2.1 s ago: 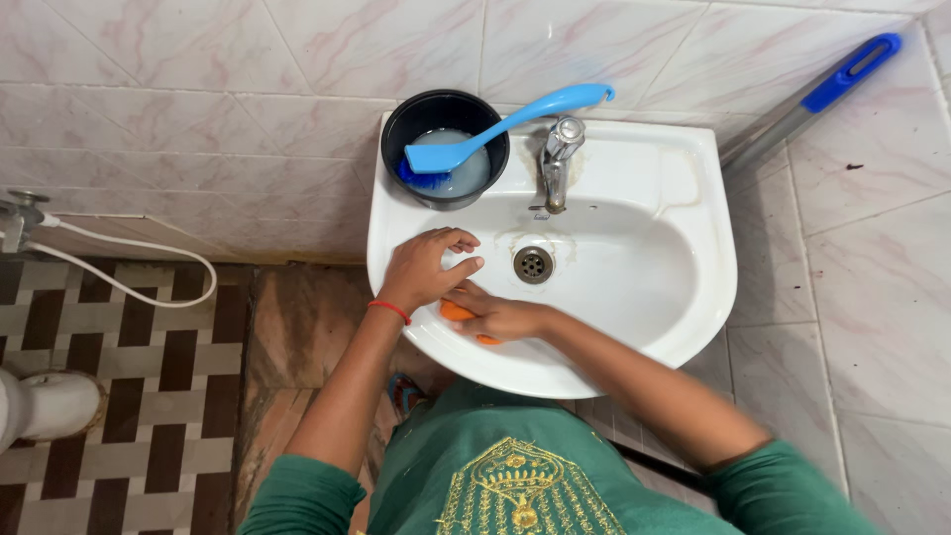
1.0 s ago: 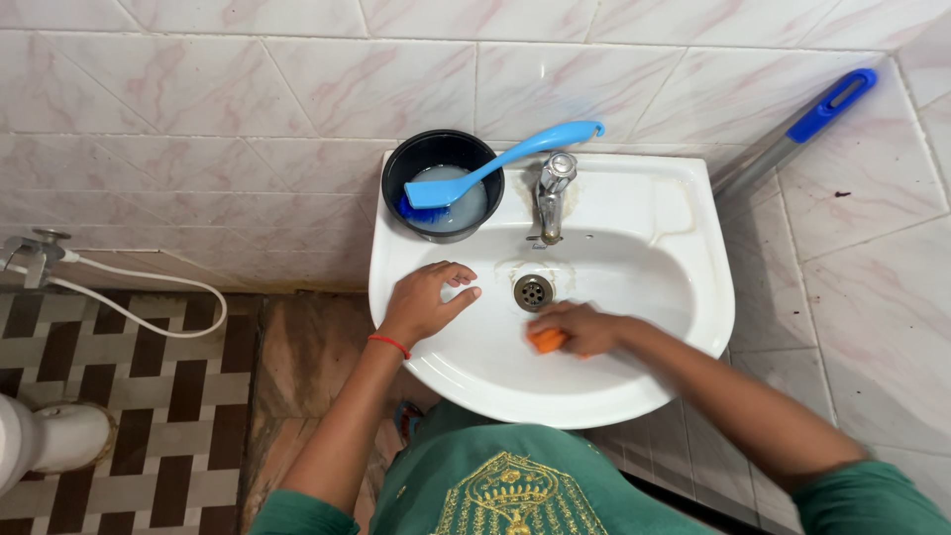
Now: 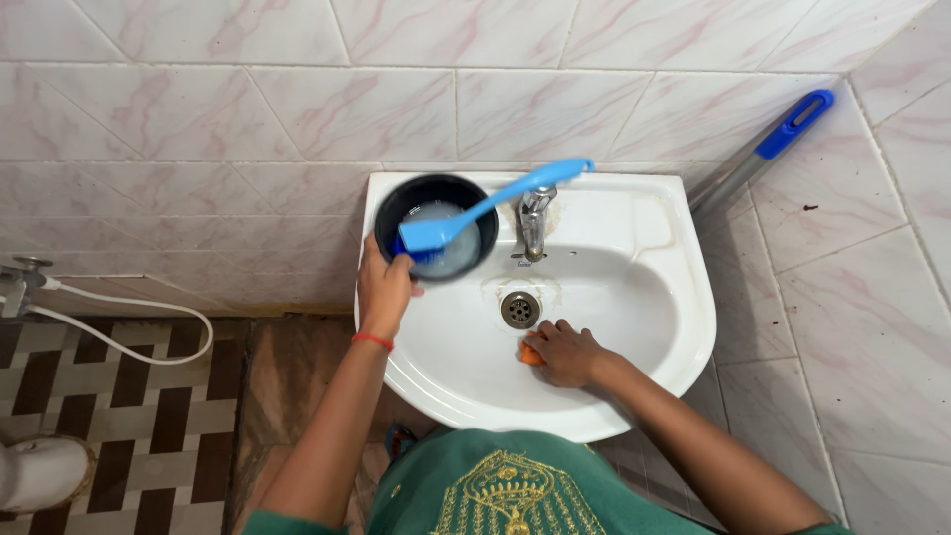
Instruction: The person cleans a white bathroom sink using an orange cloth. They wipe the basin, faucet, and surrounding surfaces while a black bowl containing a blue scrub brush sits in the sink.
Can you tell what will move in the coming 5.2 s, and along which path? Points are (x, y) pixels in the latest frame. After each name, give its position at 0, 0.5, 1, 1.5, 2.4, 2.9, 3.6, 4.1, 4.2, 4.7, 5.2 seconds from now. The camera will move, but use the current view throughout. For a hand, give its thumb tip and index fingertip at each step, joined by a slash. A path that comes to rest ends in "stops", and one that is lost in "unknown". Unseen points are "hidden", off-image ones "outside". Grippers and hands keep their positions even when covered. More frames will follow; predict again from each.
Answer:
orange cloth: (530, 354) (581, 372) (557, 363) (472, 212) (492, 208) (414, 284) (410, 198) (509, 203) (534, 213) (479, 210) (471, 211)
black bowl with blue scrub brush: (435, 227) (493, 317) (518, 313) (523, 306) stops
left hand: (406, 260)/(387, 228) (447, 326)/(450, 283) (486, 318)/(473, 283) (433, 240)/(420, 209) (431, 236)/(409, 199) (384, 201)/(389, 187) (387, 206)/(385, 190) (429, 221)/(386, 187) stops
right hand: (540, 373)/(527, 340) (589, 383)/(572, 364) (578, 375)/(542, 345) (474, 235)/(472, 203) (473, 226)/(482, 197) (410, 295)/(399, 271) (403, 210)/(398, 188) (467, 199)/(462, 181) (485, 199)/(483, 180) (427, 220)/(423, 207) (418, 222)/(416, 201)

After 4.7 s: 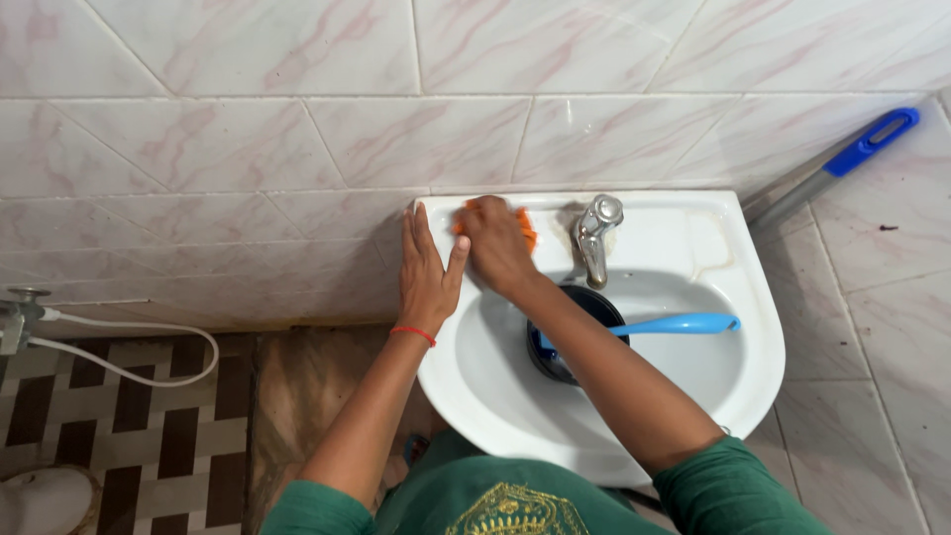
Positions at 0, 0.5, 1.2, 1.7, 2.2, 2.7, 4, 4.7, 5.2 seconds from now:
orange cloth: (516, 227) (508, 228) (514, 229) (521, 231) (451, 390) (437, 336) (474, 392) (458, 384) (468, 338)
left hand: (467, 239)/(415, 203) (474, 243)/(419, 203) (476, 245)/(424, 206) (462, 245)/(420, 207) (400, 221)/(395, 201) (424, 227)/(414, 205) (455, 255)/(428, 223) (464, 261)/(430, 224) (448, 248)/(438, 231)
right hand: (460, 238)/(457, 224) (451, 241)/(449, 218) (457, 250)/(458, 230) (466, 240)/(461, 217) (463, 408)/(434, 404) (438, 357)/(426, 324) (478, 408)/(461, 400) (456, 401)/(438, 388) (441, 365)/(427, 357)

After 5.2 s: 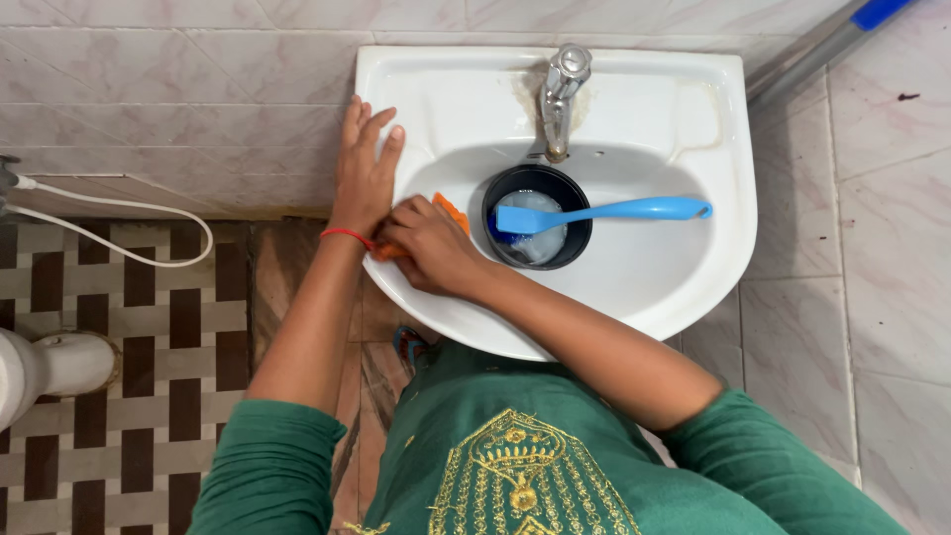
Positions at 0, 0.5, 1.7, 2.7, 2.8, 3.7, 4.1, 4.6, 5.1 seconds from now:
orange cloth: (423, 232) (443, 203) (546, 327) (597, 308) (601, 306) (589, 256) (518, 212) (592, 218) (546, 217)
black bowl with blue scrub brush: (536, 217) (536, 217) (536, 217) (524, 226) (516, 218) (457, 93) (454, 85) stops
left hand: (398, 128)/(394, 112) (352, 120)/(386, 104) (431, 168)/(413, 146) (462, 217)/(461, 215) (454, 209)/(453, 205) (393, 99)/(376, 94) (487, 223)/(473, 210) (473, 199)/(463, 195) (486, 191)/(466, 193)
right hand: (394, 260)/(377, 250) (401, 248)/(383, 245) (550, 356)/(534, 354) (611, 320)/(584, 313) (612, 320)/(586, 312) (569, 247)/(559, 234) (500, 254)/(508, 214) (564, 244)/(562, 207) (542, 249)/(534, 215)

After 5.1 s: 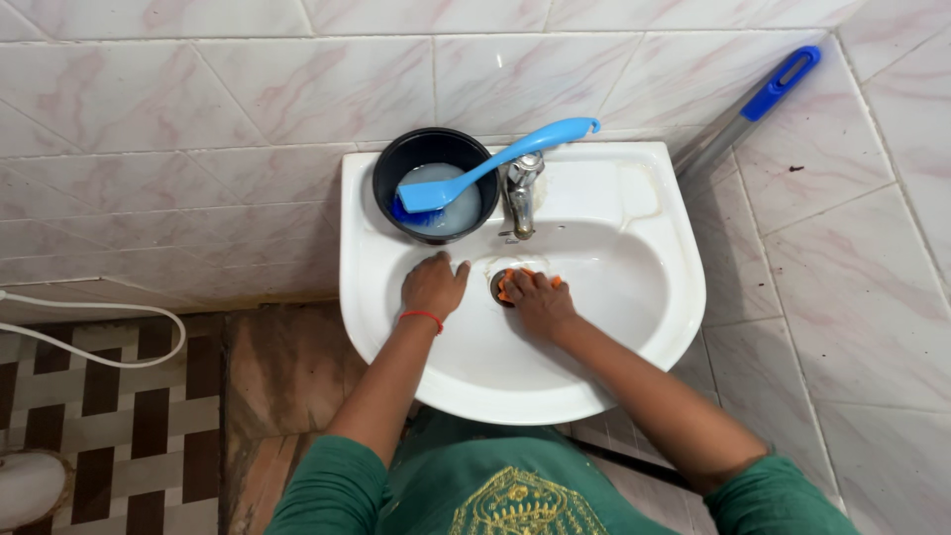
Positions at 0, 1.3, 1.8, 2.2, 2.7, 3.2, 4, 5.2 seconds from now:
orange cloth: (522, 282) (423, 316) (411, 321) (440, 355) (428, 354) (447, 371) (408, 338) (446, 371)
left hand: (466, 263)/(447, 266) (398, 244)/(390, 230) (406, 249)/(405, 244) (414, 251)/(402, 241) (411, 245)/(405, 245) (401, 263)/(390, 245) (396, 255)/(388, 243) (397, 250)/(392, 243)
right hand: (520, 312)/(510, 281) (407, 333)/(398, 323) (403, 334)/(394, 318) (437, 371)/(430, 359) (427, 371)/(413, 360) (455, 389)/(439, 382) (400, 354)/(389, 341) (451, 385)/(429, 368)

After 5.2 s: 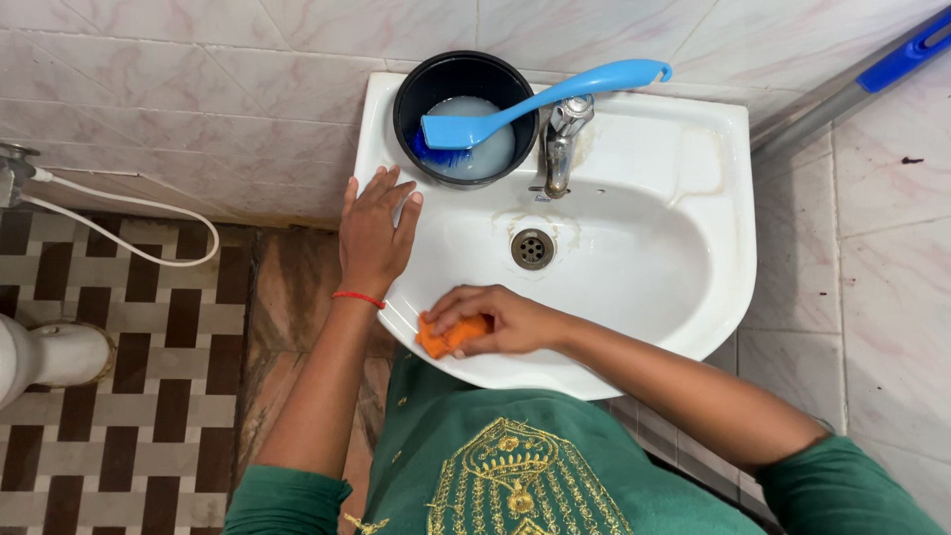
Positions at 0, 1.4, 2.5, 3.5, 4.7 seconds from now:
orange cloth: (452, 333) (404, 300) (453, 334) (545, 350) (504, 319)
right hand: (455, 348)/(434, 327) (414, 314)/(391, 302) (456, 358)/(442, 348) (557, 377)/(542, 377) (509, 339)/(483, 315)

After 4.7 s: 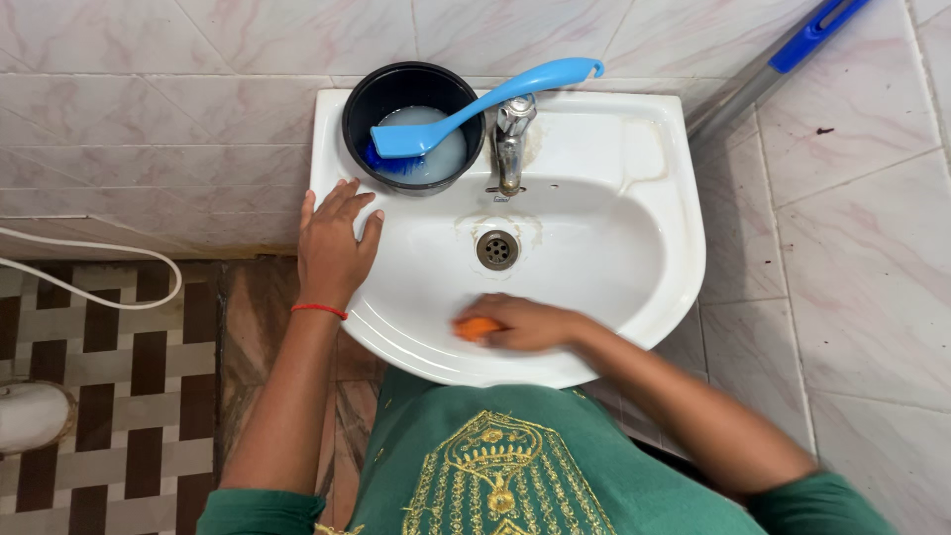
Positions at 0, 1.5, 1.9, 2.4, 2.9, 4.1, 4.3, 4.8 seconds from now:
orange cloth: (475, 327) (448, 253) (438, 273) (442, 286) (443, 298) (496, 264) (444, 256) (495, 299)
left hand: (378, 212)/(372, 197) (385, 221)/(374, 197) (389, 225)/(377, 195) (394, 234)/(382, 193) (395, 233)/(382, 191) (399, 233)/(386, 193) (404, 228)/(386, 194) (408, 223)/(384, 194)
right hand: (483, 346)/(454, 325) (460, 276)/(444, 236) (445, 293)/(427, 245) (447, 307)/(425, 261) (450, 318)/(415, 280) (489, 280)/(492, 240) (444, 278)/(431, 257) (494, 316)/(470, 295)

